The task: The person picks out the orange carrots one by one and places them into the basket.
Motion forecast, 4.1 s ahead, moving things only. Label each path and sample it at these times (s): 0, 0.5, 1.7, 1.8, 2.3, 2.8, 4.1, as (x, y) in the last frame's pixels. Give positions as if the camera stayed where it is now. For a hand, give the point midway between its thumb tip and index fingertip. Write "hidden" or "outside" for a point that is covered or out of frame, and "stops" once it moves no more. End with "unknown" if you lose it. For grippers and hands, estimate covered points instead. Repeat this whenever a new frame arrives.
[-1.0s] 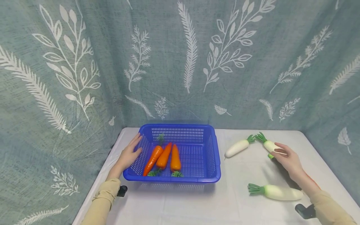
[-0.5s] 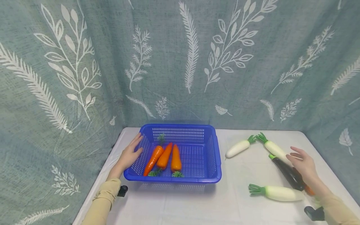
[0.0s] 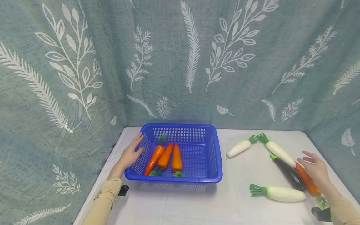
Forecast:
orange carrot with green top: (308, 179) (308, 179) (308, 179) (308, 179) (307, 180) (307, 179) (309, 170)
right hand: (291, 154) (290, 162) (288, 167) (288, 167) (288, 166) (289, 168) (293, 158)

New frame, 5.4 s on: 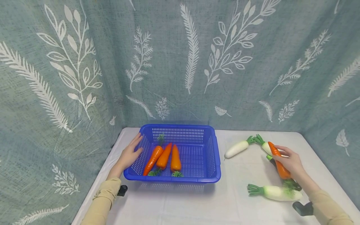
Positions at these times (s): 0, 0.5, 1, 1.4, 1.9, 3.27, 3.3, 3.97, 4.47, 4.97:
orange carrot with green top: (280, 162) (272, 159) (260, 157) (252, 155) (238, 150) (202, 144) (202, 144) (194, 149) (192, 155) (191, 159)
right hand: (264, 150) (256, 148) (245, 145) (237, 143) (224, 137) (191, 133) (191, 132) (186, 137) (183, 144) (181, 150)

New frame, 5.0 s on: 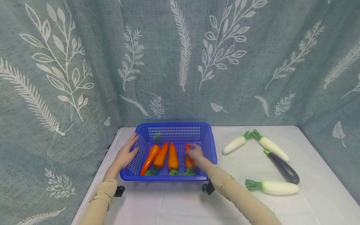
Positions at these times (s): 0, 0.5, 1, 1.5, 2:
orange carrot with green top: (189, 157) (187, 158) (183, 159) stops

